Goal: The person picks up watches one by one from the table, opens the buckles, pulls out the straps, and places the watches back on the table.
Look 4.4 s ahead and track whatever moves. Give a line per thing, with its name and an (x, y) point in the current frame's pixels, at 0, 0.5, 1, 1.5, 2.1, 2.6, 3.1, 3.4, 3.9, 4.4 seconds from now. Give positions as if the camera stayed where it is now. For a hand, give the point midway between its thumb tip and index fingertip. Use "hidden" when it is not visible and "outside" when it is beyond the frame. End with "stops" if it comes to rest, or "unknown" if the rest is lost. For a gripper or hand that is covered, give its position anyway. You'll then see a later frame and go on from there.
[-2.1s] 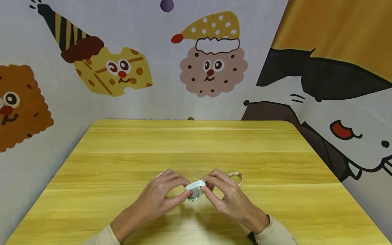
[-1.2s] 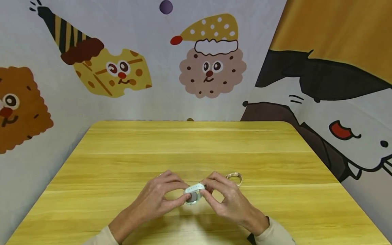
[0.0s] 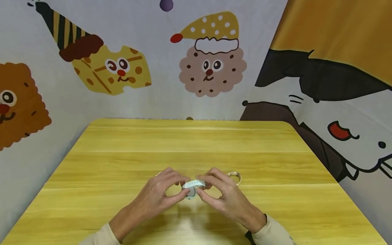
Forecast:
left hand: (190, 187) (191, 190) (190, 188) (193, 190) (199, 194) (198, 192) stops
right hand: (198, 186) (199, 190) (205, 182) (201, 182) (198, 186) (196, 189) (199, 189) stops

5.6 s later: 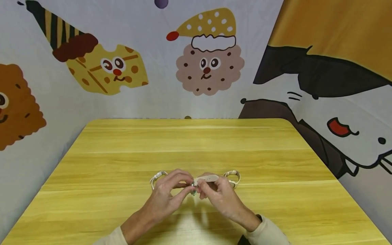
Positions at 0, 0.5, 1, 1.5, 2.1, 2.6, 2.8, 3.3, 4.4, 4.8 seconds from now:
mint green watch: (196, 184) (195, 187) (197, 189) (196, 188) (194, 188) (193, 188) (192, 189) (192, 189) (193, 194) (193, 196)

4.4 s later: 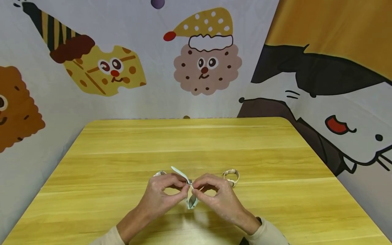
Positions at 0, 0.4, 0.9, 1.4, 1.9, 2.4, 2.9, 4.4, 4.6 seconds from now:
mint green watch: (191, 194) (191, 195) (191, 196) (190, 198) (192, 200) (192, 203) (192, 203) (189, 195) (189, 195)
left hand: (187, 190) (188, 188) (187, 187) (187, 187) (187, 187) (185, 188) (183, 186) (178, 174) (182, 172)
right hand: (192, 191) (194, 193) (193, 193) (193, 194) (194, 197) (194, 198) (195, 200) (196, 189) (195, 190)

